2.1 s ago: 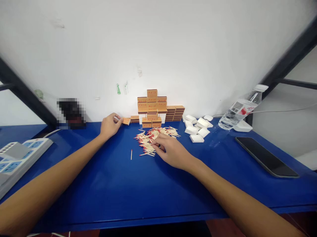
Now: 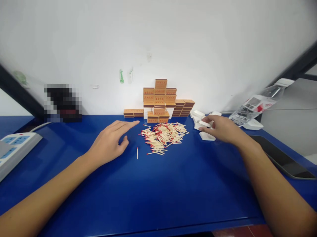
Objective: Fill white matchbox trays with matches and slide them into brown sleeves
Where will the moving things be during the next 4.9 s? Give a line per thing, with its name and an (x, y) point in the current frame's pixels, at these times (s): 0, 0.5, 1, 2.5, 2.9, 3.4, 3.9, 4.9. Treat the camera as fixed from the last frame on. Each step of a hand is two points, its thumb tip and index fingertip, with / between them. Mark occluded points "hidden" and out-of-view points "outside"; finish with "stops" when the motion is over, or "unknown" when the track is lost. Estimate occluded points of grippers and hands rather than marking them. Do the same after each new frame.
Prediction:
white matchbox tray: (203, 124) (198, 119) (152, 166) (152, 157) (153, 158) stops
small bunch of matches: hidden hidden hidden (170, 139) (158, 154) (155, 159) (153, 159) (152, 163)
left hand: (129, 135)/(139, 123) (130, 137)/(141, 125) (151, 177)/(147, 159) (148, 163)/(145, 155) (149, 164)/(146, 157) stops
right hand: (199, 128)/(202, 123) (194, 123)/(196, 122) (158, 165)/(155, 156) (169, 139)/(171, 141) (159, 152)/(162, 151) (163, 154)/(160, 151) (160, 159)/(164, 162) (159, 158)/(158, 158)

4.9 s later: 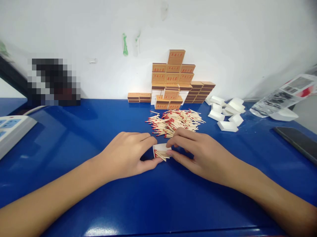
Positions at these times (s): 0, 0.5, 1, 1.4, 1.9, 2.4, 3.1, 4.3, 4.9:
white matchbox tray: (162, 151) (162, 151) (166, 154) (167, 154) (167, 157) (167, 156) (168, 157) (167, 153) (167, 153)
small bunch of matches: (162, 155) (161, 152) (164, 156) (165, 157) (166, 160) (165, 161) (167, 158) stops
left hand: (161, 156)/(153, 148) (160, 157)/(154, 149) (163, 162)/(156, 154) (160, 160)/(156, 152) (160, 161)/(158, 153) (159, 162)/(157, 155) (159, 161)/(157, 154) (159, 160)/(157, 151) (158, 161)/(157, 151)
right hand: (172, 150)/(170, 150) (170, 153)/(168, 155) (167, 154)/(169, 156) (168, 155)/(166, 158) (170, 157)/(171, 161) (167, 160)/(169, 162) (173, 138)/(176, 139) (179, 142)/(178, 143) (182, 137)/(185, 142)

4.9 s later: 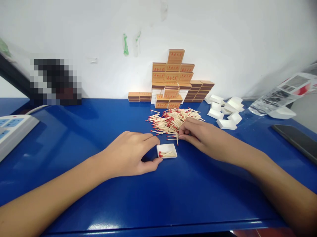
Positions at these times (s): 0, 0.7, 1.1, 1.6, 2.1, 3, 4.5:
few red-tipped matches: hidden hidden (173, 138) (173, 138) (172, 139) (173, 141) (167, 150)
right hand: (181, 135)/(185, 140) (174, 139)/(177, 140) (177, 131)/(182, 136) (176, 127)/(178, 131) (175, 136)/(178, 137) (175, 140)/(180, 142) (169, 149)/(167, 150)

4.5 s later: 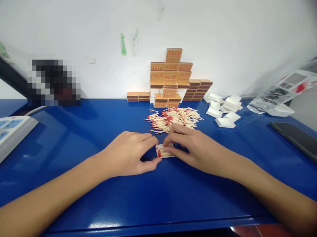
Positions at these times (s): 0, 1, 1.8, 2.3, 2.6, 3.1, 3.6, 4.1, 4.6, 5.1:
white matchbox tray: (165, 151) (166, 151) (166, 150) (166, 151) (167, 152) (166, 152) (166, 150) (166, 150) (166, 151) (169, 156)
right hand: (168, 148)/(166, 149) (173, 147)/(171, 150) (175, 142)/(175, 144) (174, 141)/(175, 144) (175, 133)/(174, 133) (177, 134)/(180, 137) (172, 145)/(176, 149) (177, 135)/(181, 138) (172, 141)/(174, 145) (163, 133)/(167, 136)

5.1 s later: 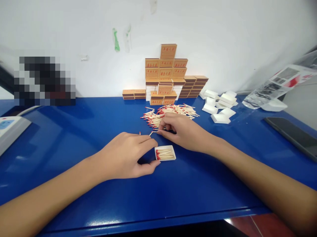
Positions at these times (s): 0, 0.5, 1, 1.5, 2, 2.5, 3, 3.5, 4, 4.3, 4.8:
white matchbox tray: (165, 153) (162, 147) (165, 158) (159, 142) (137, 110) (138, 114) (153, 131) (157, 141) (158, 144) stops
single red-tipped match: (140, 134) (140, 134) (140, 134) (140, 134) (140, 134) (130, 147) (154, 126) hidden hidden hidden hidden
left hand: (156, 158)/(154, 151) (154, 154)/(151, 147) (156, 162)/(153, 155) (152, 148)/(149, 141) (131, 118)/(127, 113) (133, 122)/(129, 116) (145, 137)/(143, 129) (149, 146)/(149, 140) (149, 150)/(150, 143) stops
right hand: (159, 131)/(163, 133) (165, 129)/(170, 133) (156, 136)/(157, 139) (165, 136)/(169, 141) (138, 142)/(144, 142) (137, 145)/(130, 143) (159, 126)/(161, 129) (158, 141)/(159, 141) (159, 142)/(158, 145) (161, 136)/(161, 141) (163, 129)/(166, 132)

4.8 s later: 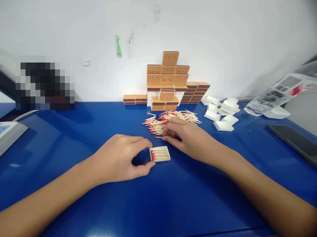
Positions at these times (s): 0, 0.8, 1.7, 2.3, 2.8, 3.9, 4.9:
white matchbox tray: (160, 154) (160, 151) (159, 150) (156, 141) (160, 152) (157, 148) (159, 149)
left hand: (151, 159)/(152, 152) (151, 156)/(152, 148) (151, 155)/(151, 148) (148, 149)/(146, 142) (151, 158)/(152, 149) (150, 154)/(149, 146) (151, 156)/(151, 148)
right hand: (165, 136)/(168, 140) (169, 135)/(170, 136) (167, 135)/(158, 131) (158, 137)/(159, 138) (167, 136)/(169, 139) (161, 135)/(163, 138) (165, 134)/(165, 138)

